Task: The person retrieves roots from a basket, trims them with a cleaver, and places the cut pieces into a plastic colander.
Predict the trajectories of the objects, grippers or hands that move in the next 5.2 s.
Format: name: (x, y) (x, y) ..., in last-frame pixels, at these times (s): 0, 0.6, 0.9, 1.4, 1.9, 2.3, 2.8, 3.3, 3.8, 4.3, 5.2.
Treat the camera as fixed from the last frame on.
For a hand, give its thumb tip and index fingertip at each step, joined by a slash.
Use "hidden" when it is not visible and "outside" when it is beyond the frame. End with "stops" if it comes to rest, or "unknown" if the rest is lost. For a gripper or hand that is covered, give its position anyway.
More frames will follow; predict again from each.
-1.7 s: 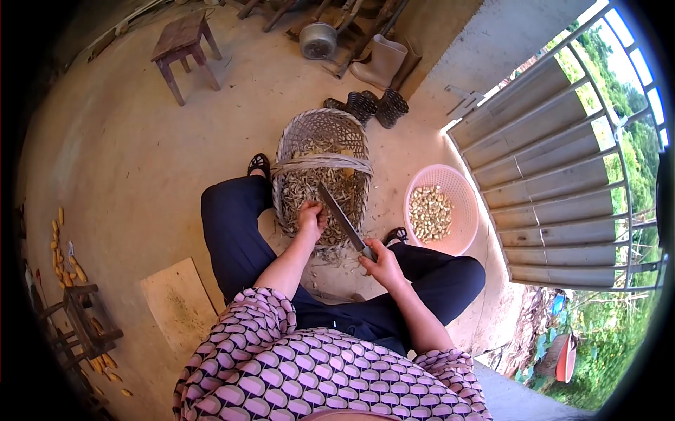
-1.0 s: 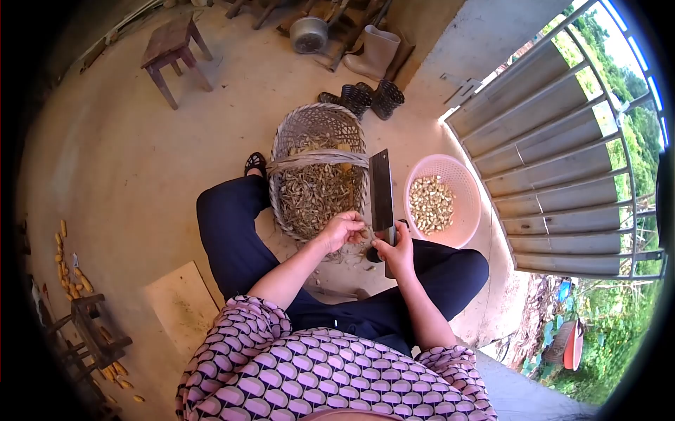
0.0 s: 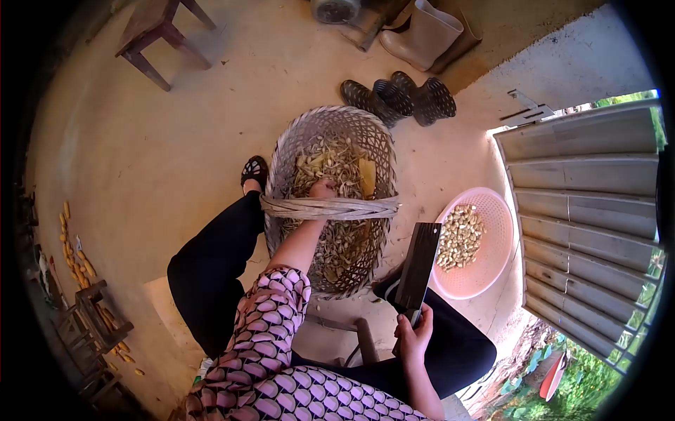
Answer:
metal cleaver: (417, 276) (411, 269) (412, 295) (369, 319) (336, 325) (335, 325) (390, 304) (357, 310) (348, 318) (404, 298) (401, 269)
small root piece: hidden hidden (348, 254) (339, 286) (345, 293) (350, 299) (356, 307) (336, 272) (327, 274) (358, 292) hidden
left hand: (335, 187)/(334, 185) (345, 237)/(336, 235) (350, 253)/(353, 252) (341, 282)/(339, 280) (314, 266)/(319, 263) (305, 261)/(313, 260) (357, 309)/(358, 302) (336, 278)/(334, 273) (331, 277)/(326, 276) (356, 284)/(369, 285) (323, 182)/(321, 178)
right hand: (400, 317)/(414, 305) (400, 313)/(411, 300) (398, 333)/(409, 319) (378, 356)/(387, 346) (367, 359)/(372, 352) (368, 357)/(371, 350) (384, 341)/(395, 328) (371, 349)/(380, 335) (369, 349)/(373, 337) (394, 331)/(404, 317) (393, 313)/(403, 301)

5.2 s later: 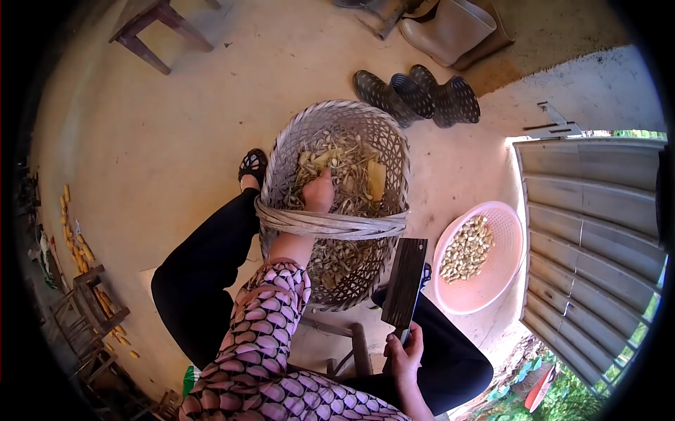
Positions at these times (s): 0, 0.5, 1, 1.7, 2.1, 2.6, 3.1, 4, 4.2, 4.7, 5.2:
metal cleaver: (404, 292) (413, 306) (411, 341) (326, 349) (333, 348) (392, 333) (404, 333) (404, 332) (408, 324) (397, 326) (402, 325)
small root piece: (323, 172) (362, 260) (352, 334) hidden hidden (355, 334) (376, 355) (375, 356) (366, 351) (369, 355) (373, 353)
left hand: (327, 182)/(326, 177) (358, 265)/(360, 257) (355, 336)/(358, 331) (306, 280)/(316, 284) (312, 284)/(323, 289) (350, 335)/(357, 329) (377, 359)/(377, 350) (369, 359)/(376, 357) (365, 352)/(367, 351) (368, 353)/(367, 353) (371, 359)/(376, 351)
right hand: (390, 337)/(402, 325) (394, 349)/(407, 337) (390, 368)/(402, 357) (359, 380)/(359, 378) (361, 379)/(364, 374) (378, 360)/(388, 348) (382, 360)/(397, 346) (370, 360)/(397, 339) (364, 357)/(403, 333) (371, 359)/(412, 337) (380, 358)/(409, 337)

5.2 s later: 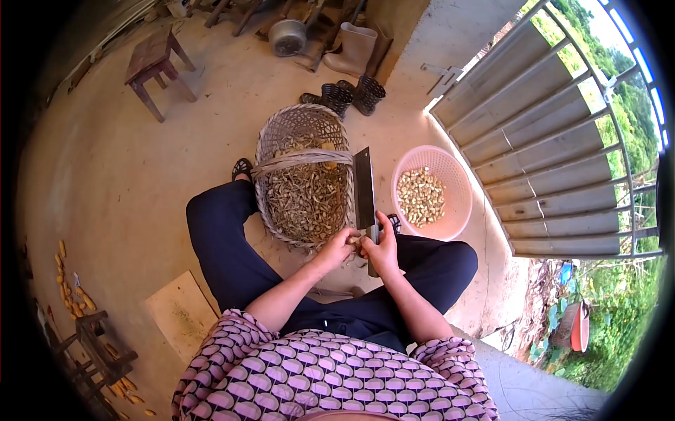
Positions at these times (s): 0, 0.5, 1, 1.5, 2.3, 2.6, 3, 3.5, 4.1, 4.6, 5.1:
metal cleaver: (365, 199) (360, 201) (347, 203) (331, 220) (365, 203) (379, 195) (440, 185) (401, 185) (381, 187) (379, 192) (371, 194)
small root piece: (356, 238) (355, 238) (323, 216) (312, 208) (355, 239) (344, 224) hidden hidden hidden hidden hidden
left hand: (357, 245)/(359, 238) (353, 237)/(350, 235) (322, 214)/(318, 214) (314, 208)/(311, 212) (352, 230)/(350, 231) (340, 217)/(345, 216) (404, 198)/(402, 200) (297, 201)/(273, 189) (340, 210)/(337, 191) (289, 204)/(292, 195) (296, 230)/(298, 212)
right hand: (363, 239)/(378, 214) (361, 241)/(371, 217) (356, 250)/(363, 231) (351, 260)/(354, 241) (363, 244)/(370, 225) (374, 241)/(383, 225) (411, 229)/(427, 219) (390, 222)/(401, 210) (376, 225)/(384, 211) (376, 227)/(384, 214) (371, 226)/(379, 214)

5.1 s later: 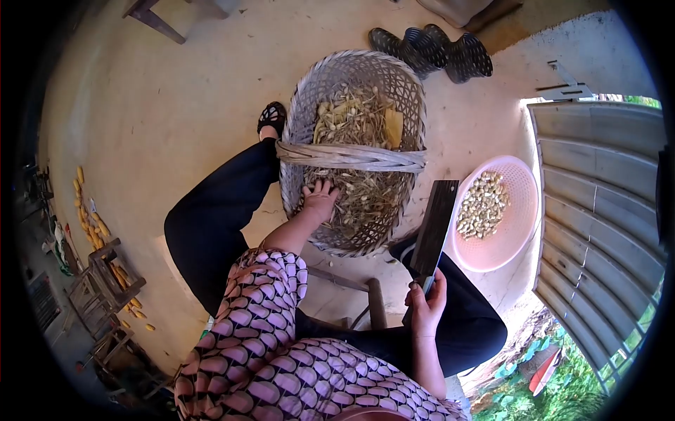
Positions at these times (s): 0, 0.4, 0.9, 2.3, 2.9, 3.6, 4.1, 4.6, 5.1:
metal cleaver: (432, 236) (433, 239) (429, 243) (432, 245) (424, 266) (393, 269) (357, 278) (358, 276) (394, 262)
small root piece: hidden hidden hidden (369, 195) (361, 218) (352, 227) (352, 235) (352, 243) (352, 253)
left hand: (326, 215)/(334, 190) (328, 212)/(326, 205) (333, 211)/(341, 195) (365, 197)/(370, 188) (364, 219)/(366, 211) (349, 222)/(354, 220) (345, 222)/(347, 229) (344, 229)/(344, 231) (344, 242)/(346, 245)
right hand: (414, 285)/(430, 267) (415, 286)/(431, 269) (411, 293)/(426, 273) (413, 292)/(428, 273) (402, 311)/(418, 292) (387, 316)/(402, 298) (380, 322)/(388, 310) (380, 322)/(385, 310) (387, 312)/(401, 294)

